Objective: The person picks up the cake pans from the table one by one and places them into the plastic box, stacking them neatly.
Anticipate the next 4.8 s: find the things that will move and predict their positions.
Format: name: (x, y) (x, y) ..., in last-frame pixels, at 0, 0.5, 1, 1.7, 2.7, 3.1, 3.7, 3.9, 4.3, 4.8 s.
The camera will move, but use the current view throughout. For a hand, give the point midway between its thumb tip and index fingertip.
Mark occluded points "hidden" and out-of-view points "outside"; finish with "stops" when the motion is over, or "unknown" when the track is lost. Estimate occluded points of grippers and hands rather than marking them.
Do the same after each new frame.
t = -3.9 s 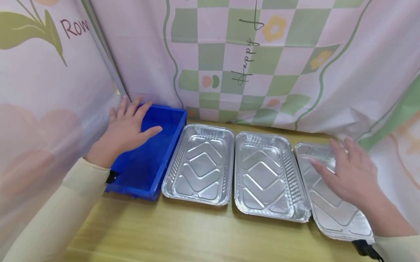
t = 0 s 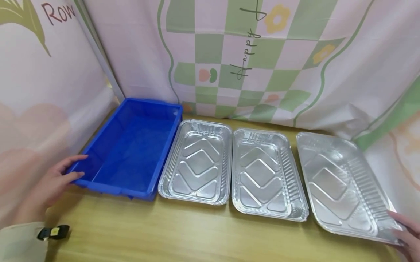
aluminum foil cake pan: hidden hidden hidden (315, 171) (294, 169) (283, 167) (271, 166) (266, 165) (258, 162) (243, 156)

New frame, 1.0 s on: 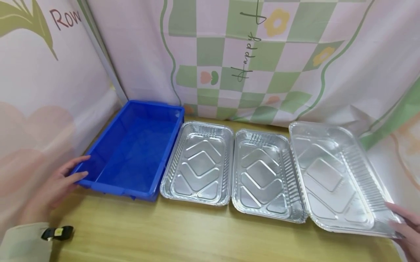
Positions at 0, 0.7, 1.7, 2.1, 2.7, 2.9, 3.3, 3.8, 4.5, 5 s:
aluminum foil cake pan: hidden (316, 172) (295, 170) (284, 168) (272, 167) (267, 166) (259, 163) (244, 157) (230, 157) (229, 157)
left hand: (99, 164) (97, 164) (96, 164) (96, 164) (96, 164) (96, 164) (96, 163) (96, 164) (108, 160) (126, 157)

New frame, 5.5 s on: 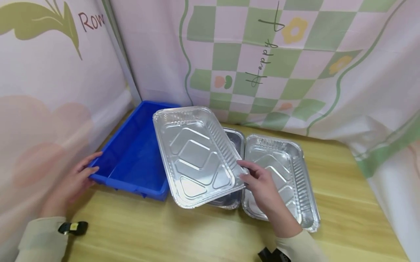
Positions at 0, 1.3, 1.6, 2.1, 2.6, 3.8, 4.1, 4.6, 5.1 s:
aluminum foil cake pan: (197, 155) (162, 138) (157, 136) (151, 140) (149, 146) stops
right hand: (247, 170) (205, 152) (193, 151) (179, 156) (171, 162) (186, 166) (193, 168) (216, 163) (233, 164)

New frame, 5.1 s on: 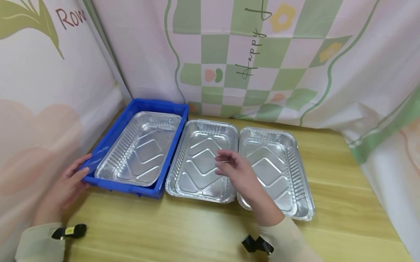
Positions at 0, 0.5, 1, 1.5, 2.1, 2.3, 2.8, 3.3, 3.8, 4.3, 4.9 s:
right hand: (226, 159) (253, 153) (270, 158) (295, 164) (321, 177) (319, 181) (314, 187) (312, 188) (312, 188) (314, 187) (318, 186)

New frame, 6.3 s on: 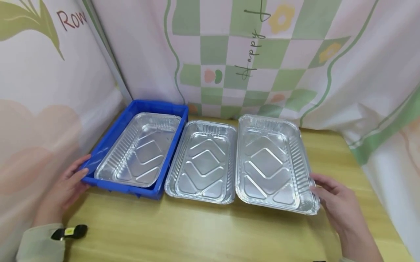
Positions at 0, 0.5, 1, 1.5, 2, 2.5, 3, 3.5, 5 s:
aluminum foil cake pan: (273, 163) (269, 162) (265, 160) (254, 157) (245, 156) (238, 156) (229, 156) (222, 152) (195, 147)
right hand: (317, 182) (314, 180) (310, 178) (297, 173) (288, 171) (280, 170) (273, 170) (268, 166) (240, 159)

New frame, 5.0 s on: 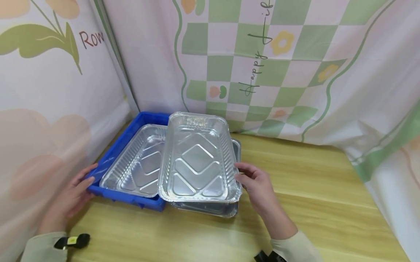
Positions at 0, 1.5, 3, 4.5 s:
aluminum foil cake pan: (199, 158) (177, 156) (158, 149) (142, 150)
right hand: (243, 171) (219, 169) (197, 162) (174, 159)

